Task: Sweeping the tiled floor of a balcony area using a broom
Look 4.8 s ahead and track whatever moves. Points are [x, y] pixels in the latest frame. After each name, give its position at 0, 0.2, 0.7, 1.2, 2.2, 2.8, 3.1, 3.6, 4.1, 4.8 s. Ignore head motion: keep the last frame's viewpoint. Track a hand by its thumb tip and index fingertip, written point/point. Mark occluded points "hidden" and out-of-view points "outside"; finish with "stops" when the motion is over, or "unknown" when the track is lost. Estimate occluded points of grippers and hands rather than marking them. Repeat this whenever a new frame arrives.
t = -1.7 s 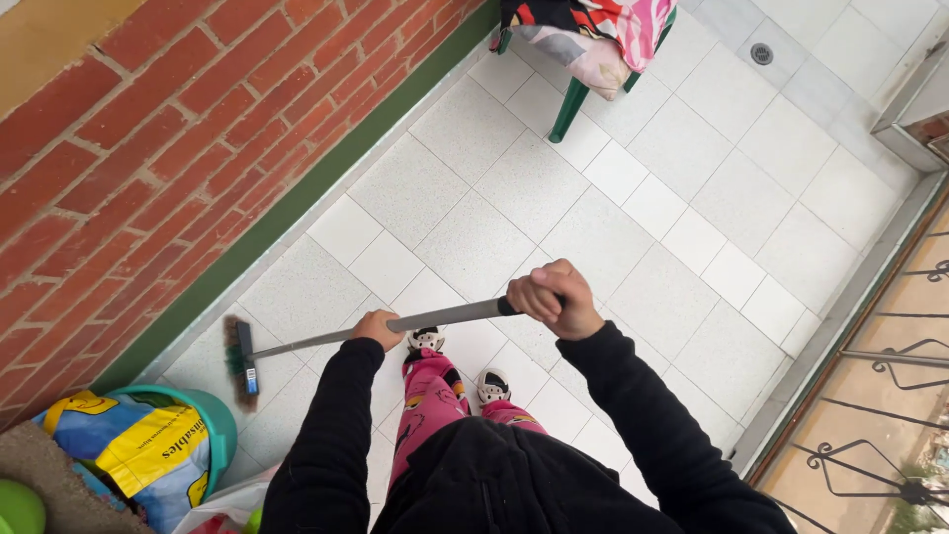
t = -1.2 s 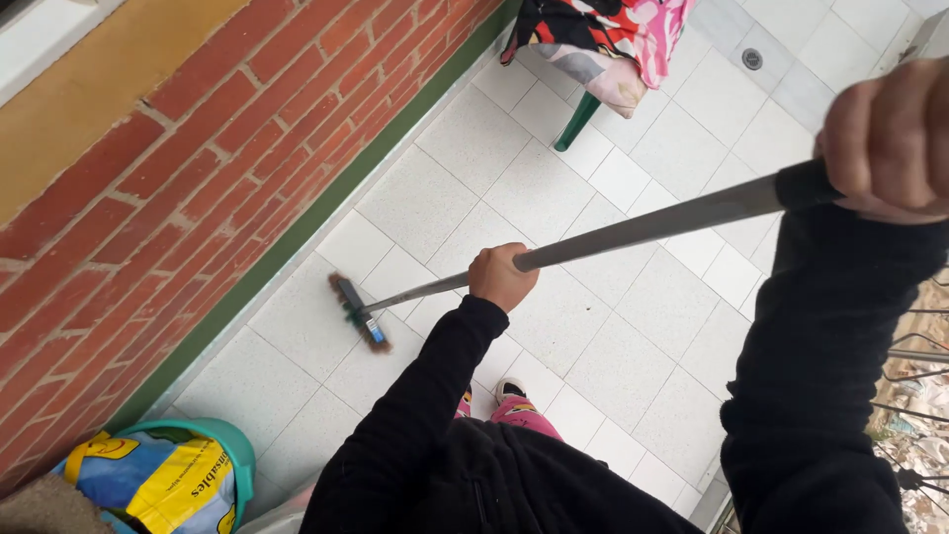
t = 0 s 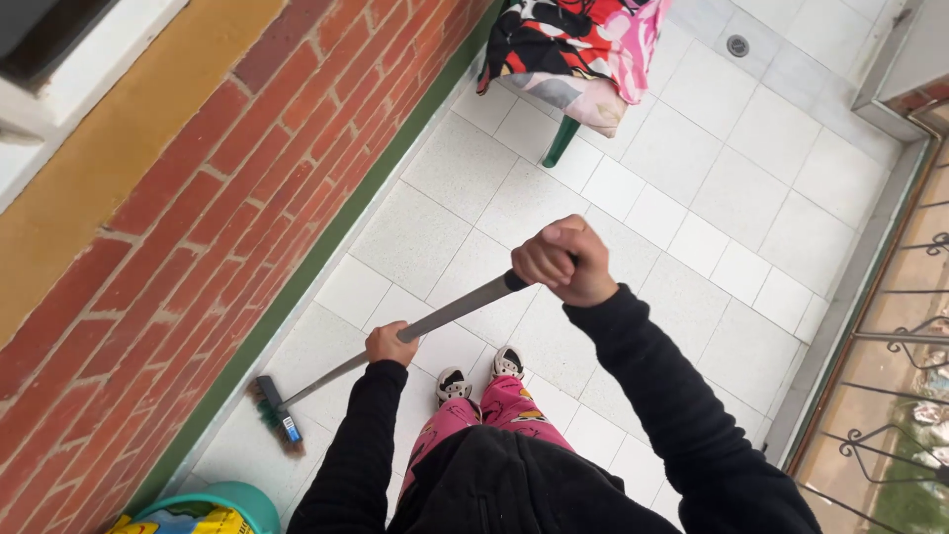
broom with gray handle: [415, 329] [513, 263] [613, 184] [669, 115] [672, 158] [839, 248] [612, 316] [828, 328] [615, 396] [658, 414]
left hand: [418, 333]/[410, 338] [499, 268]/[486, 278] [579, 219]/[565, 225] [621, 158]/[615, 156] [628, 197]/[616, 195] [742, 263]/[728, 269] [564, 318]/[564, 324] [747, 308]/[722, 317] [579, 397]/[565, 402] [604, 394]/[591, 408]
right hand: [547, 235]/[574, 274] [754, 175]/[754, 229] [939, 105]/[926, 168] outside/[934, 109] outside outside [858, 258]/[866, 293] outside [801, 330]/[825, 363] [865, 301]/[895, 335]

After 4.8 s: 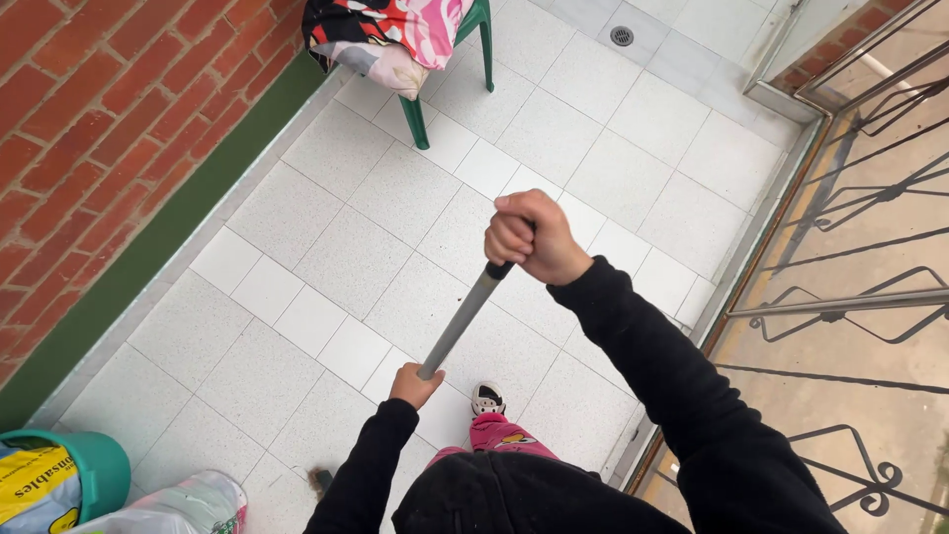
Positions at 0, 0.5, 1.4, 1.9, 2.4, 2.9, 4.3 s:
broom with gray handle: [432, 363] [487, 210] [525, 110] [633, 166] [599, 193] [610, 106] [572, 174]
left hand: [446, 367]/[432, 382] [509, 221]/[488, 242] [541, 156]/[529, 159] [587, 202]/[616, 201] [645, 80]/[613, 86] outside outside
right hand: [502, 197]/[540, 232] outside/[616, 29] [540, 3]/[539, 41] [668, 115]/[660, 149] [569, 226]/[573, 239] [590, 157]/[590, 164] [540, 253]/[538, 255]

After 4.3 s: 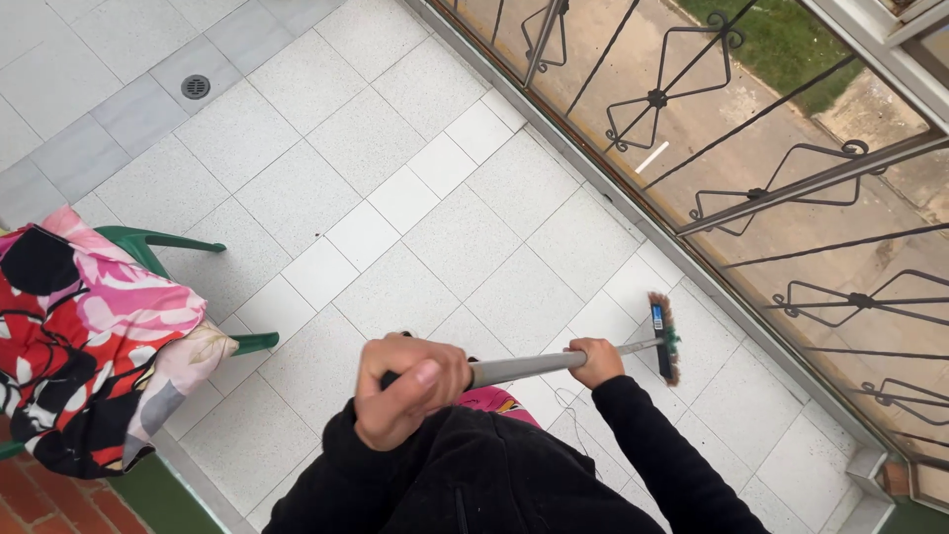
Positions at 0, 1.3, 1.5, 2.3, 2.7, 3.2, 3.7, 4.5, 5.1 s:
broom with gray handle: [566, 359] [331, 246] [334, 237] [335, 173] [347, 116] [343, 77] outside outside outside
left hand: [435, 367]/[414, 412] [307, 244]/[313, 270] [324, 227]/[327, 261] [345, 166]/[356, 180] [374, 161]/[378, 179] [370, 131]/[378, 155] outside/[297, 16] [273, 34]/[283, 55] [240, 68]/[240, 81]
right hand: [568, 362]/[568, 364] [354, 296]/[366, 296] [362, 308]/[368, 291] [300, 14]/outside outside outside outside outside outside

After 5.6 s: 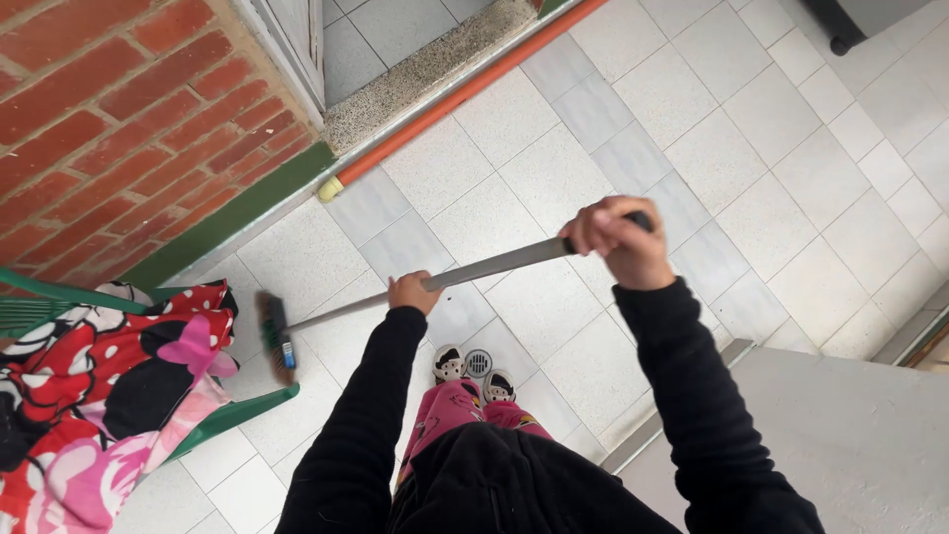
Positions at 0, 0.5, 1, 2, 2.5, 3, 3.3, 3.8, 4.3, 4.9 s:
broom with gray handle: [437, 282] [395, 281] [453, 273] [544, 183] [633, 161] [484, 336] [579, 297] [571, 317] [728, 270] [694, 324]
left hand: [440, 285]/[427, 285] [399, 286]/[397, 291] [464, 287]/[461, 275] [512, 191]/[505, 194] [606, 183]/[591, 187] [471, 344]/[467, 346] [561, 293]/[545, 294] [530, 307]/[520, 305] [681, 256]/[672, 264] [640, 287]/[627, 295]
right hand: [587, 216]/[603, 250] [538, 261]/[554, 291] [653, 275]/[651, 307] [725, 170]/[723, 199] [870, 150]/[864, 183] [618, 246]/[635, 262] [739, 164]/[764, 173] [766, 254]/[776, 262] outside outside

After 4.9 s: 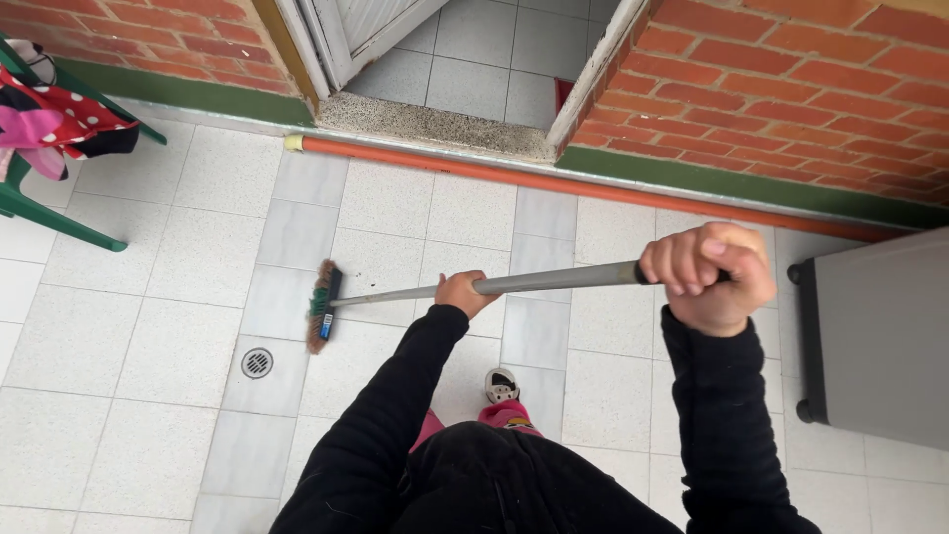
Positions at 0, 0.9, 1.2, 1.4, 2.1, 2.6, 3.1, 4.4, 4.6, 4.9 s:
broom with gray handle: [489, 285] [533, 257] [579, 239] [516, 218] [552, 308] [588, 387] [582, 268] [490, 178] [490, 157] [500, 205]
left hand: [500, 295]/[487, 292] [538, 255]/[525, 266] [581, 240]/[564, 250] [508, 218]/[498, 215] [555, 267]/[537, 278] [473, 419]/[512, 328] [586, 282]/[564, 302] outside/[409, 18] outside [512, 72]/[498, 79]
right hand: [705, 250]/[714, 281] [817, 94]/[823, 143] outside [785, 175]/[768, 230] [611, 337]/[644, 352] [525, 392]/[545, 391] [570, 270]/[572, 261] [511, 241]/[510, 233] [502, 236]/[503, 231] [496, 270]/[507, 268]

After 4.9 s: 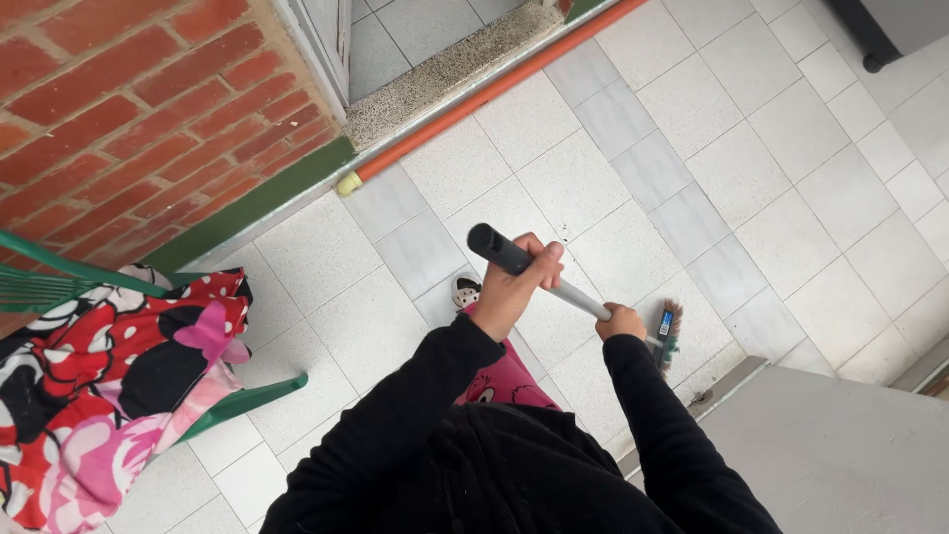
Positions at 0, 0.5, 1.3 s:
broom with gray handle: [596, 309] [547, 204] [475, 59]
left hand: [567, 255]/[552, 272] [577, 27]/[545, 59] outside
right hand: [600, 321]/[600, 307] [535, 245]/[535, 241] [475, 133]/[473, 126]

